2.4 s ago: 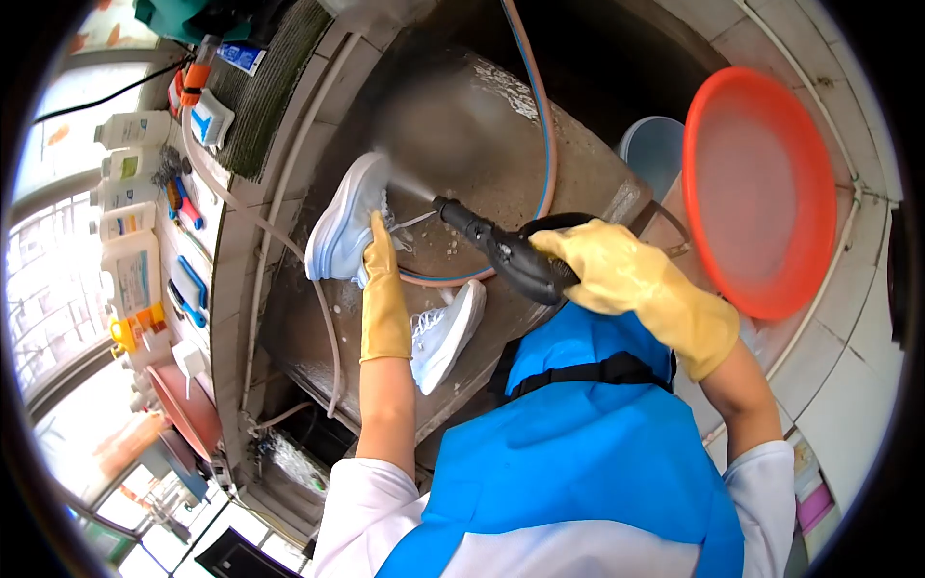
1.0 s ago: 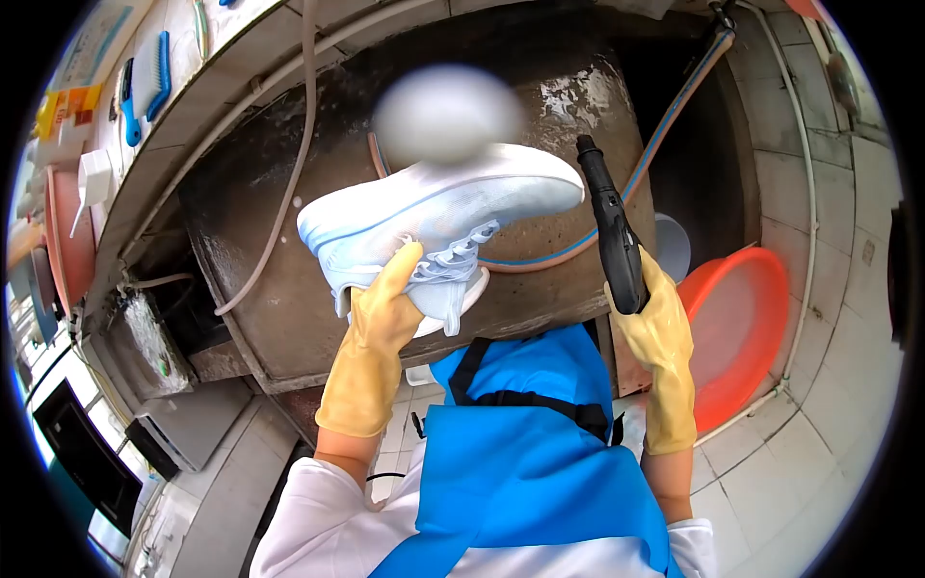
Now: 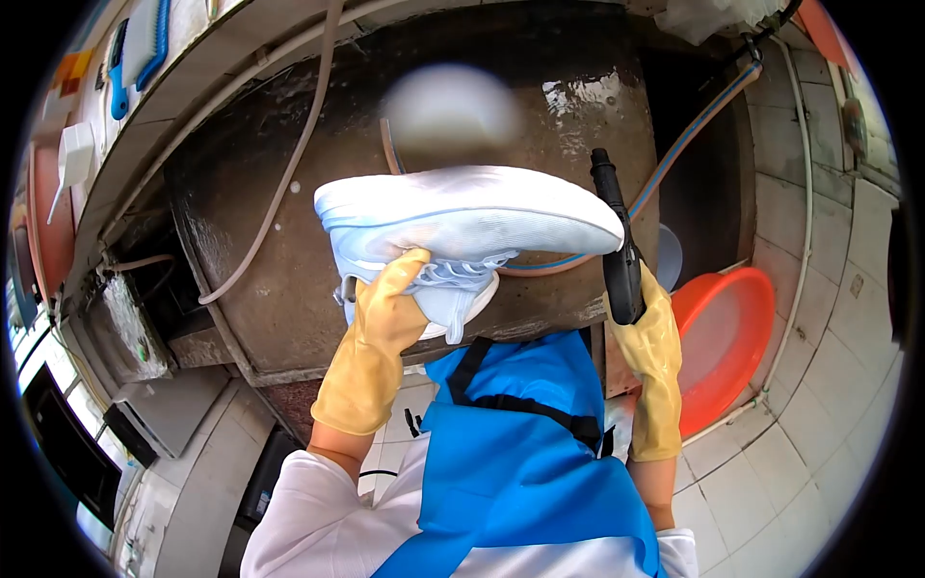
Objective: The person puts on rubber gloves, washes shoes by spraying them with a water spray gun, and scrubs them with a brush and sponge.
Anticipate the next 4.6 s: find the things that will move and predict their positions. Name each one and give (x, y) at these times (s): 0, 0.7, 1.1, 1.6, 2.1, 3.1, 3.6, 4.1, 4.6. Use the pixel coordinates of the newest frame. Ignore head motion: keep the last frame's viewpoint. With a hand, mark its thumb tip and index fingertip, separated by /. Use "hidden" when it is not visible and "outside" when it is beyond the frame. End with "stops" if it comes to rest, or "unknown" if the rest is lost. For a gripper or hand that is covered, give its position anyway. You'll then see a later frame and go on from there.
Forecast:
light blue sneaker: (455, 228) (444, 237) (444, 238) (452, 231) (480, 137) (312, 19) (300, 204) (304, 195) (304, 195)
light blue sneaker: (474, 301) (474, 301) (474, 301) (474, 301) (474, 301) (474, 301) (474, 301) (427, 344) (564, 132)
black water spray gun: (619, 246) (616, 244) (618, 246) (618, 252) (623, 257) (639, 315) (703, 321) (746, 332) (693, 330)
left hand: (433, 262)/(442, 229) (442, 272)/(453, 256) (446, 274)/(449, 240) (457, 257)/(457, 219) (485, 184)/(486, 151) (327, 22)/(365, 7) (263, 225)/(270, 215) (394, 350)/(375, 332) (558, 178)/(540, 162)
right hand: (617, 293)/(631, 256) (615, 291)/(630, 254) (609, 297)/(630, 254) (609, 296)/(628, 259) (620, 312)/(636, 270) (640, 351)/(662, 312) (683, 367)/(695, 332) (708, 372)/(716, 358) (673, 386)/(684, 349)

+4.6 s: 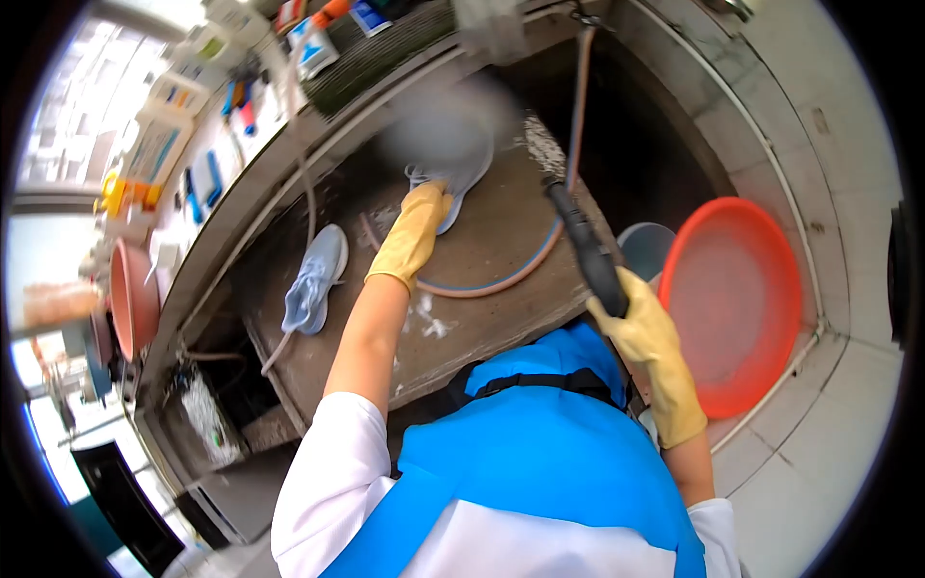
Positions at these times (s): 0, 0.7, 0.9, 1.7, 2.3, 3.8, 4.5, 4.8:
light blue sneaker: (455, 173) (452, 149) (452, 151) (481, 161) (489, 163) (436, 167) stops
black water spray gun: (587, 249) (542, 291) (547, 283) (547, 281) (552, 284) (566, 277) (578, 261) (574, 255)
left hand: (452, 202)/(442, 199) (491, 159)/(469, 163) (492, 148)/(471, 160) (497, 158)/(496, 162) (501, 170)/(509, 168) (435, 170)/(425, 176) (435, 169)/(434, 179) (427, 165)/(430, 172)
right hand: (595, 308)/(600, 274) (573, 332)/(566, 299) (580, 331)/(573, 296) (582, 335)/(570, 307) (583, 322)/(575, 309) (599, 322)/(580, 294) (606, 317)/(603, 273) (605, 313)/(601, 266)

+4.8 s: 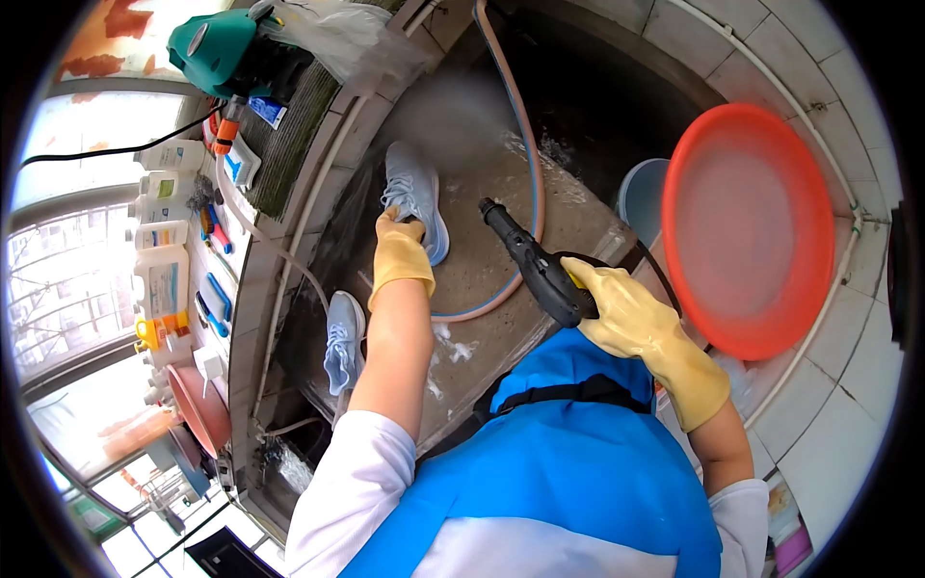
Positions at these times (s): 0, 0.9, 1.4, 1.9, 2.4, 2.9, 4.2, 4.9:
light blue sneaker: (413, 199) (417, 200) (399, 198) (407, 210) (411, 223) (420, 215) (420, 196) (410, 196)
black water spray gun: (536, 266) (513, 230) (514, 213) (515, 262) (512, 286) (506, 318) (501, 315) (517, 226)
left hand: (395, 204)/(403, 208) (393, 198)/(407, 200) (367, 201)/(387, 216) (459, 216)/(444, 222) (409, 266)/(370, 258) (419, 256)/(387, 223) (416, 244)/(398, 196) (395, 252)/(383, 204)
right hand: (587, 316)/(570, 265) (567, 283)/(546, 249) (556, 264)/(544, 233) (572, 309)/(544, 272) (568, 325)/(542, 292) (561, 342)/(538, 317) (567, 333)/(533, 304) (557, 267)/(540, 238)

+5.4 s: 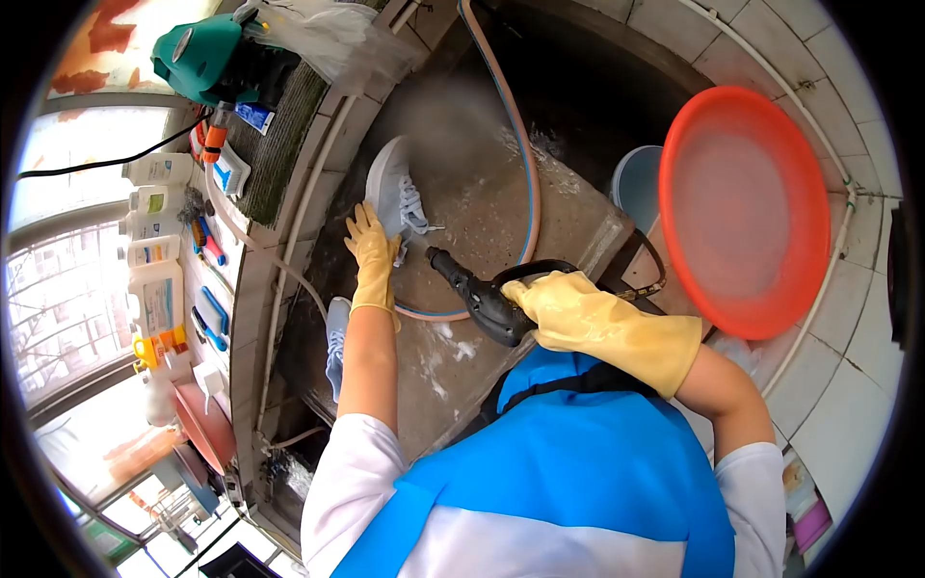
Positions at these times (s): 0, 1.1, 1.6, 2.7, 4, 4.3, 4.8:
light blue sneaker: (393, 195) (386, 194) (394, 208) (396, 207) (369, 208) (384, 214) (399, 211)
black water spray gun: (480, 298) (480, 220) (486, 255) (483, 267) (491, 283) (475, 274) (489, 216)
left hand: (398, 242)/(367, 200) (373, 233)/(358, 194) (380, 231)/(370, 209) (385, 234)/(377, 209) (368, 237)/(344, 226) (376, 244)/(364, 234) (396, 230)/(379, 215)
right hand: (543, 316)/(516, 290) (533, 264)/(514, 232) (541, 294)/(517, 255) (544, 288)/(522, 259) (551, 310)/(528, 283) (536, 302)/(515, 281) (539, 249)/(517, 213)

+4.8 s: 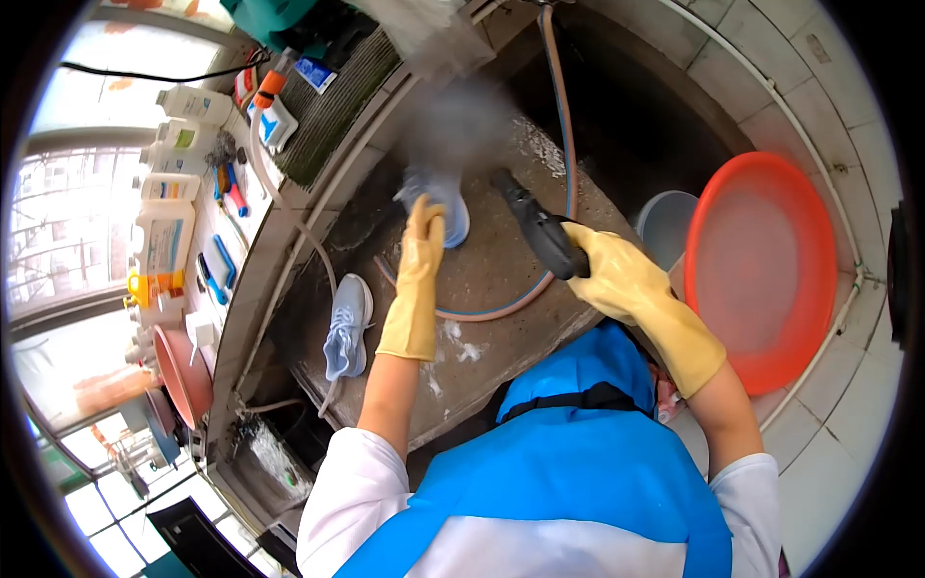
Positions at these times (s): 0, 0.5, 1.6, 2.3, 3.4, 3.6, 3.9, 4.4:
light blue sneaker: (437, 202) (441, 205) (456, 194) (452, 190) (434, 213) (438, 212) (440, 208) (436, 203)
black water spray gun: (541, 228) (554, 243) (518, 270) (522, 251) (509, 321) (519, 306) (511, 317) (523, 294)
left hand: (431, 221)/(417, 202) (435, 216)/(425, 184) (430, 186)/(435, 179) (414, 180)/(421, 186) (429, 255)/(428, 257) (432, 253)/(431, 254) (434, 248)/(431, 253) (429, 241)/(425, 244)
right hand: (582, 271)/(566, 231) (598, 301)/(581, 250) (569, 308)/(555, 286) (571, 298)/(543, 270) (561, 338)/(556, 333) (572, 343)/(562, 329) (568, 336)/(559, 325) (572, 326)/(561, 312)

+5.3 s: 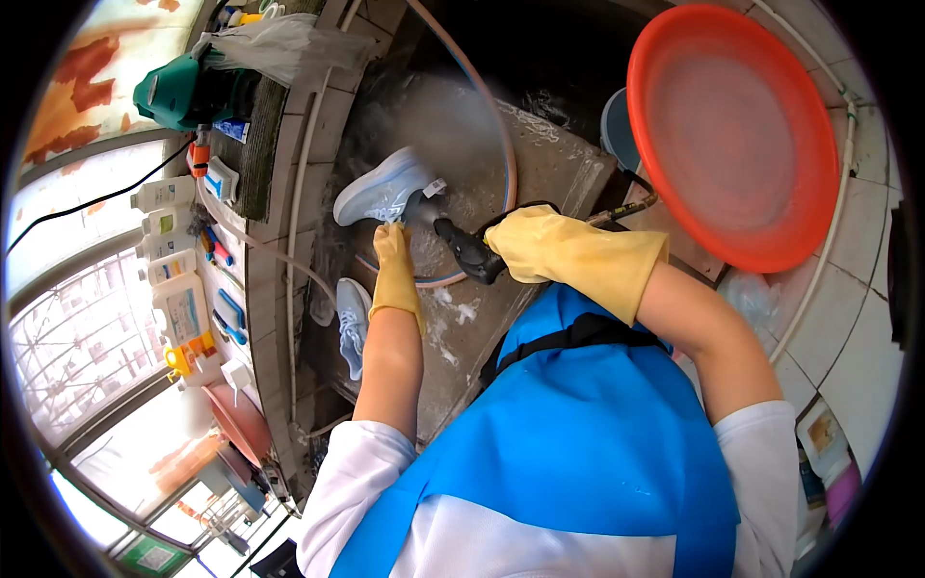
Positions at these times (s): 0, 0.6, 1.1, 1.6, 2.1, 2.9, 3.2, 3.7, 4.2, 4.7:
light blue sneaker: (384, 188) (373, 179) (394, 201) (382, 206) (359, 180) (379, 170) (378, 170) (374, 178) (364, 181) (366, 182)
black water spray gun: (468, 250) (460, 239) (458, 223) (455, 219) (451, 209) (449, 207) (451, 221) (454, 220) (430, 233) (433, 239)
left hand: (397, 222)/(394, 225) (367, 204)/(365, 217) (361, 196)/(353, 193) (382, 217)/(383, 233) (368, 194)/(364, 195) (399, 197)/(391, 194) (396, 198)/(387, 190) (380, 213)/(377, 207) (358, 214)/(358, 191) (357, 216)/(359, 197)
right hand: (528, 255)/(514, 248) (529, 250)/(505, 232) (529, 245)/(501, 219) (513, 242)/(488, 217) (506, 225)/(488, 208) (506, 223)/(495, 219) (505, 217)/(494, 216) (510, 227)/(500, 224) (499, 232)/(467, 227) (503, 237)/(471, 232)

